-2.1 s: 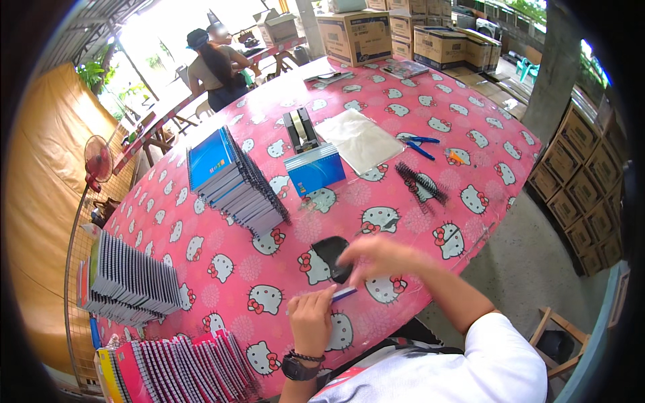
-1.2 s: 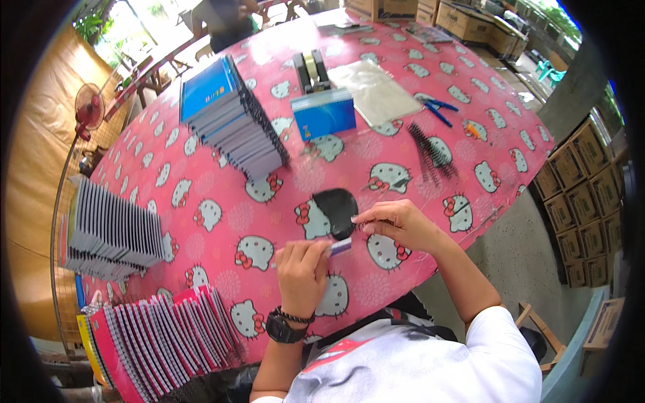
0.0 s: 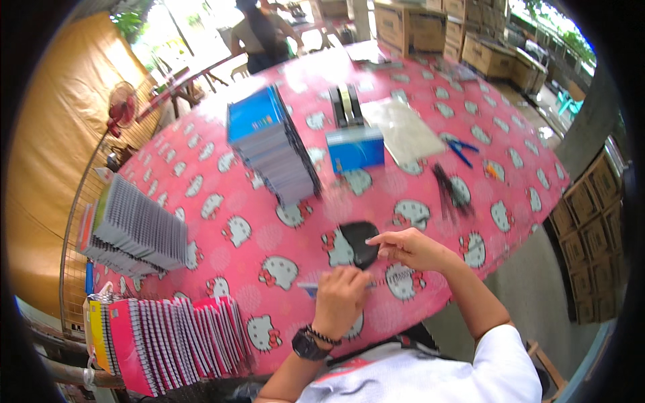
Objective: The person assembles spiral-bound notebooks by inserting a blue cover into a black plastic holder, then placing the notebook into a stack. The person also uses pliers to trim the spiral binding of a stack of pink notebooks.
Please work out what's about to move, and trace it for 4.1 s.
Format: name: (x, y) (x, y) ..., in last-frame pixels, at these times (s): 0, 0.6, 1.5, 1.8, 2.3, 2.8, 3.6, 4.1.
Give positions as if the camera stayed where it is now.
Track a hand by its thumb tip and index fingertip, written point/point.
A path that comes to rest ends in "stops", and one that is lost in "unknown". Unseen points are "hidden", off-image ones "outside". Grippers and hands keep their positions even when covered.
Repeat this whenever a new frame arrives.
black rubber pad: (361, 242) (368, 243) (365, 282) (358, 268) (340, 262) (351, 239) (355, 234) (355, 234)
small blue notebook: (331, 288) (333, 294) (329, 287) (340, 284) (344, 285) (346, 282) (345, 264) (325, 247)
black spiral coil: (391, 279) (400, 288) (380, 291) (375, 284) (365, 277) (365, 273) (358, 248) (348, 216)
left hand: (369, 289)/(369, 279) (368, 292)/(358, 282) (337, 282)/(309, 261) (339, 286)/(321, 274) (339, 286)/(321, 271) (340, 283)/(322, 271) (348, 259)/(337, 251) (309, 237)/(284, 226)
right hand: (380, 258)/(367, 242) (373, 269)/(363, 236) (370, 288)/(362, 271) (364, 278)/(362, 256) (349, 280)/(344, 259) (350, 258)/(350, 225) (345, 263)/(350, 246) (337, 249)/(333, 223)

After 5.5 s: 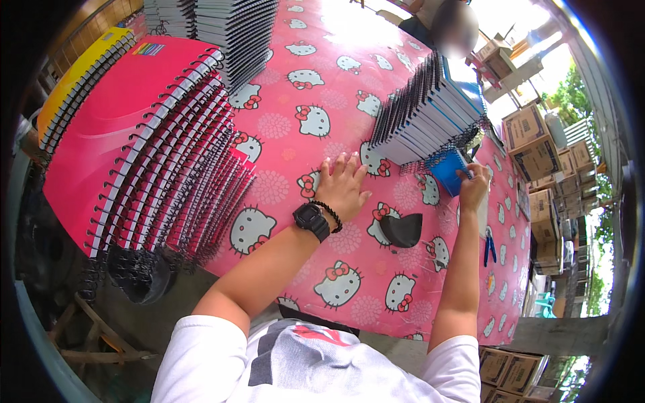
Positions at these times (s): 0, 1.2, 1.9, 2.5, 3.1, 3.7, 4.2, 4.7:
small blue notebook: (450, 171) (391, 261) (389, 257) (389, 252) (391, 253) (386, 256) (386, 254) (370, 247)
black spiral coil: hidden (465, 262) (459, 259) (472, 256) (460, 259) (425, 270) (417, 273) (411, 274)
left hand: (366, 192)/(363, 163) (377, 264)/(397, 263) (381, 257)/(397, 256) (381, 253)/(396, 252) (383, 252)/(397, 252) (384, 257)/(393, 252) (385, 257)/(392, 251) (387, 267)/(395, 260)
right hand: (461, 170)/(470, 167) (473, 253)/(478, 253) (464, 250)/(474, 248) (471, 247)/(481, 242) (462, 248)/(471, 245) (419, 269)/(421, 257) (405, 276)/(409, 259) (402, 276)/(406, 261)

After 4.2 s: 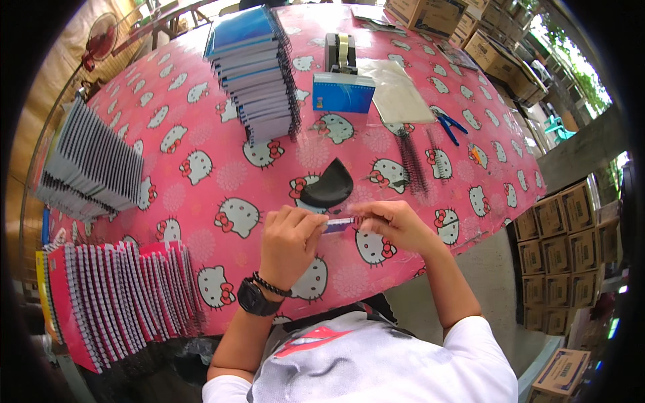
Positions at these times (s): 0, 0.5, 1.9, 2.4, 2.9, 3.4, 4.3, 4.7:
black rubber pad: (329, 186) (329, 186) (323, 187) (348, 231) (364, 230) (360, 204) (357, 196) (357, 196)
small blue notebook: (321, 226) (303, 230) (300, 234) (309, 248) (307, 242) (313, 235) (313, 227) (314, 228)
black spiral coil: (371, 218) (363, 223) (367, 241) (363, 255) (367, 256) (363, 241) (357, 223) (359, 223)
left hand: (324, 228)/(324, 219) (336, 234)/(336, 224) (347, 245)/(338, 232) (321, 245)/(314, 235) (317, 246)/(308, 238) (323, 238)/(308, 231) (324, 230)/(309, 226) (329, 229)/(311, 226)
right hand: (361, 229)/(352, 210) (355, 232)/(348, 217) (323, 209)/(325, 171) (371, 235)/(346, 227) (387, 235)/(352, 228) (358, 215)/(357, 187) (359, 228)/(354, 218) (358, 227)/(355, 217)

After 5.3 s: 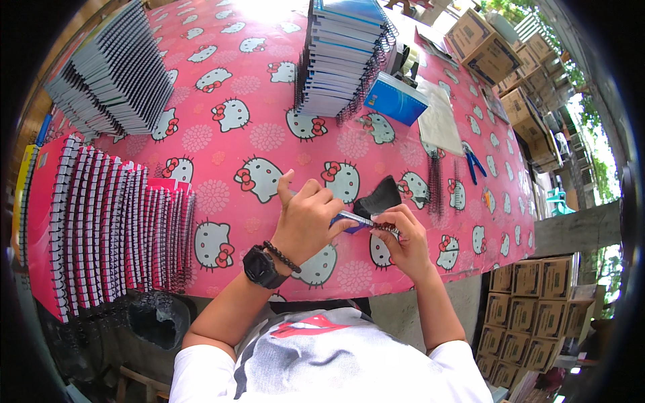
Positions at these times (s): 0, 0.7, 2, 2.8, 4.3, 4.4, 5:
black rubber pad: (379, 197) (379, 197) (379, 197) (379, 215) (351, 205) (358, 200) (420, 188)
small blue notebook: (338, 219) (325, 218) (319, 220) (313, 221) (319, 231) (320, 231) (350, 211)
black spiral coil: (381, 227) (357, 231) (352, 233) (366, 247) (330, 236) (333, 237) (359, 201)
left hand: (350, 223)/(338, 211) (335, 225)/(330, 217) (335, 227)/(328, 218) (321, 231)/(312, 220) (315, 232)/(299, 207) (317, 232)/(301, 207) (344, 207)/(329, 192)
right hand: (375, 229)/(376, 215) (349, 231)/(352, 201) (348, 230)/(352, 202) (381, 232)/(370, 212) (340, 218)/(331, 202) (348, 212)/(344, 194) (361, 206)/(367, 186)

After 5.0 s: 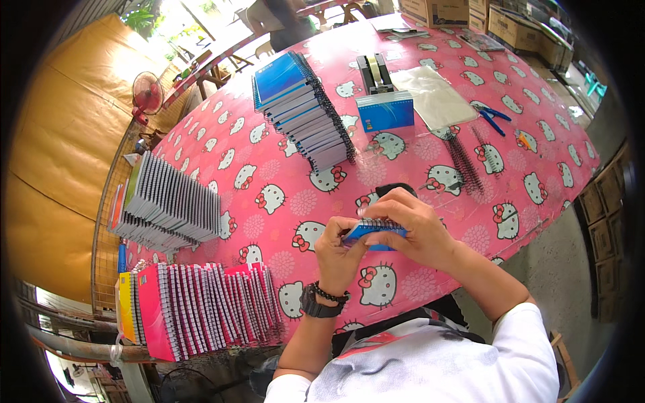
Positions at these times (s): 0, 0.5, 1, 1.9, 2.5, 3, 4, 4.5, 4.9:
small blue notebook: (374, 236) (366, 239) (359, 228) (275, 115) (279, 79) stops
small blue notebook: hidden hidden hidden (374, 113) (383, 117) (397, 239) (372, 249) (365, 249) (365, 250)
black spiral coil: (381, 224) (375, 228) (361, 212) (266, 88) (303, 66) stops
black spiral coil: hidden hidden hidden hidden hidden hidden (425, 182) (418, 225) (416, 230)
left hand: (375, 234)/(357, 227) (370, 235)/(359, 230) (365, 219)/(351, 211) (261, 116)/(231, 103) (273, 107)/(249, 113) (388, 245)/(385, 214) (368, 252)/(378, 238) stops
right hand: (375, 230)/(370, 213) (362, 241)/(367, 221) (358, 219)/(359, 205) (388, 96)/(398, 52) (394, 105)/(391, 99) (407, 232)/(406, 222) (428, 188)/(415, 173) (411, 237)/(403, 226) (408, 236)/(402, 234)

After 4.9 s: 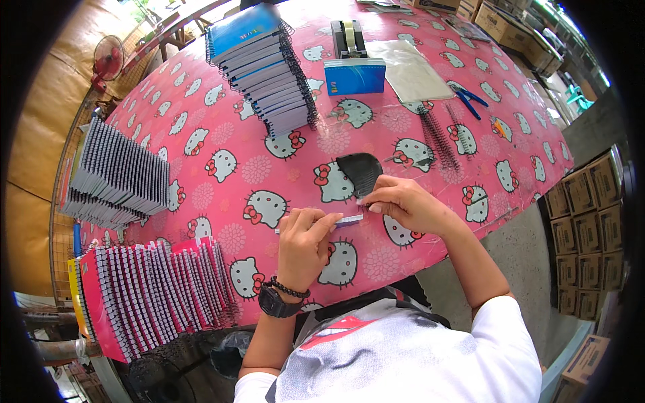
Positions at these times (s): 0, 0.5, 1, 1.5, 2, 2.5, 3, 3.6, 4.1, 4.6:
black rubber pad: (360, 172) (360, 172) (361, 182) (370, 208) (369, 227) (360, 223) (349, 218) (334, 205) (377, 161) (377, 161)
small blue notebook: (322, 224) (320, 232) (316, 229) (317, 233) (317, 237) (313, 236) (321, 234) (327, 234) (341, 205) (336, 218)
black spiral coil: (381, 206) (381, 223) (389, 234) (388, 248) (368, 240) (367, 241) (344, 235) (337, 234) (341, 192) (338, 199)
left hand: (326, 230)/(338, 216) (357, 235)/(354, 220) (361, 240)/(353, 228) (346, 243)/(331, 231) (344, 243)/(330, 223) (347, 244)/(317, 205) (325, 239)/(296, 214) (325, 238)/(302, 224) (318, 198)/(313, 184) (319, 204)/(314, 195)
right hand: (372, 212)/(365, 209) (369, 226)/(356, 204) (370, 204)/(348, 167) (375, 224)/(359, 206) (377, 228)/(358, 219) (366, 228)/(354, 217) (357, 222)/(343, 211) (337, 227)/(331, 208) (343, 207)/(336, 183) (326, 210)/(327, 189)

